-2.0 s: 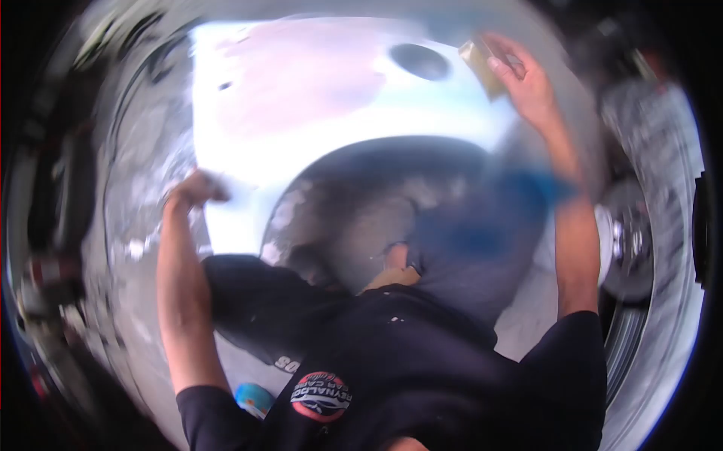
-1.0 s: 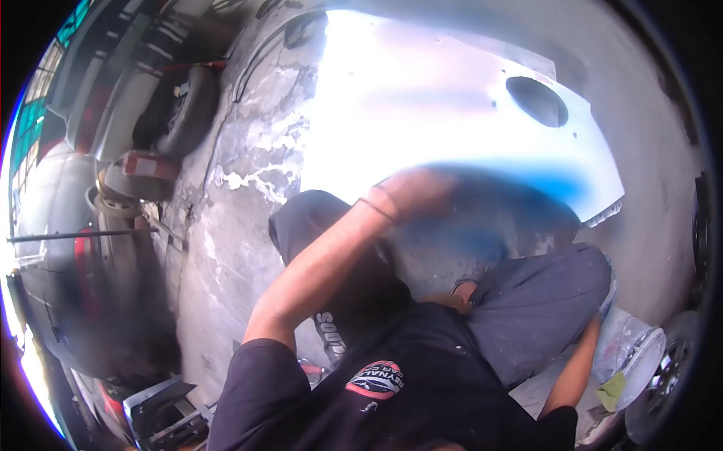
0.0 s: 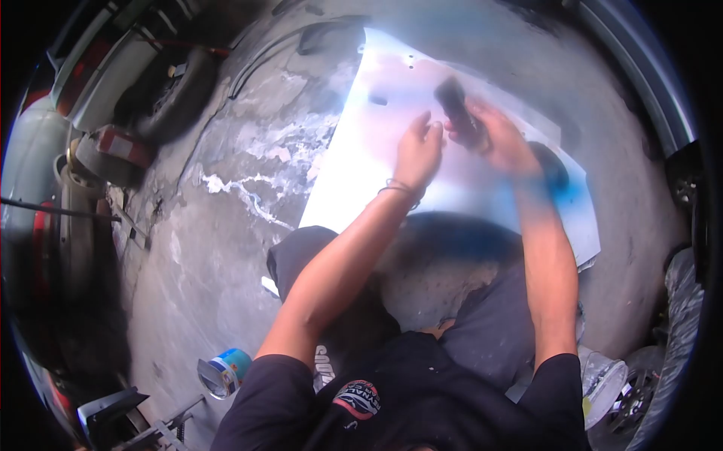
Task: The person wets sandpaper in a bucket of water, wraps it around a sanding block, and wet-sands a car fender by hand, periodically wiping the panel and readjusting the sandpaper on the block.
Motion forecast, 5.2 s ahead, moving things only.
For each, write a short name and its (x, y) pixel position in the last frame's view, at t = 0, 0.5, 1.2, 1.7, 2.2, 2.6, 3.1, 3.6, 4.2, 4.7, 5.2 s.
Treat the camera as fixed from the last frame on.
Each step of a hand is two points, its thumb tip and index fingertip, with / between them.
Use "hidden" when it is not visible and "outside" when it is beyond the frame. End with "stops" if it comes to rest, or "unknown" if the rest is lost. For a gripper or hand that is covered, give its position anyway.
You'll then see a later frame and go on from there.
tan sanding block: (467, 124) (489, 125) (520, 154) (508, 155) (529, 147) (508, 163) (503, 147) (489, 143) (487, 143) (475, 147) (454, 148)
dark sandpaper sheet: (458, 110) (486, 120) (484, 137) (477, 117) (499, 129) (478, 149) (492, 141) (485, 138) (485, 138) (474, 142) (453, 142)
left hand: (438, 124)/(436, 118) (476, 109)/(500, 113) (476, 126)/(480, 127) (468, 122)/(470, 107) (477, 130)/(467, 119) (468, 128)/(477, 123) (483, 128)/(488, 121) (459, 126)/(481, 118) (477, 136)/(482, 123) (467, 146)/(472, 131) (447, 142)/(462, 134)
right hand: (470, 103)/(455, 96) (503, 145)/(499, 122) (519, 128)/(515, 130) (491, 145)/(496, 130) (513, 147)/(517, 131) (509, 150)/(496, 144) (499, 153)/(515, 125) (487, 154)/(499, 136) (489, 158)/(500, 138) (477, 163)/(484, 149) (464, 163)/(467, 145)

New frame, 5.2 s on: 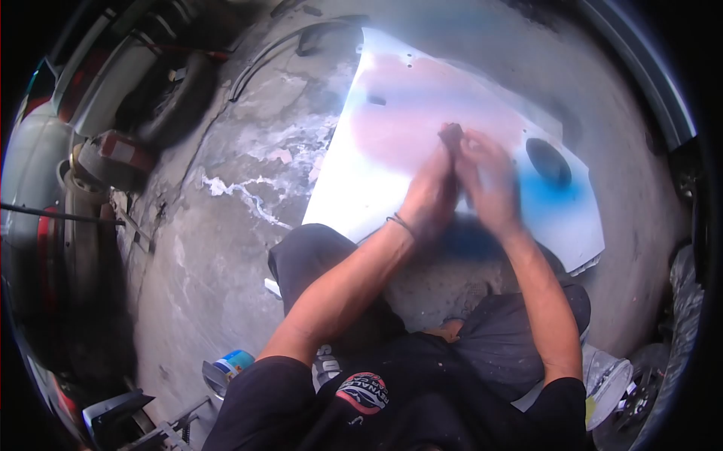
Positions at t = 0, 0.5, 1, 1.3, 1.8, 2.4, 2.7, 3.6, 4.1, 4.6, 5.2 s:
tan sanding block: (453, 147) (463, 168) (489, 168) (481, 142) (498, 197) (469, 185) (457, 191) (492, 176) (506, 157) (521, 181) (524, 171)
dark sandpaper sheet: (452, 141) (461, 158) (481, 155) (473, 132) (496, 194) (465, 183) (453, 188) (490, 172) (504, 152) (521, 177) (524, 167)
left hand: (445, 141)/(461, 133) (463, 164)/(464, 145) (476, 144)/(476, 142) (468, 122)/(450, 113) (357, 176)/(326, 151) (359, 186)/(330, 152) (357, 186)/(329, 150) (355, 183)/(337, 152) (353, 187)/(324, 147) (351, 186)/(322, 143) (353, 190)/(325, 150)
right hand: (463, 162)/(466, 144) (471, 177)/(471, 156) (481, 161)/(477, 149) (477, 142)/(476, 127) (487, 203)/(492, 181) (478, 193)/(467, 175) (460, 196)/(448, 178) (482, 186)/(487, 164) (498, 168)/(507, 150) (514, 183)/(525, 170) (514, 178)/(526, 166)

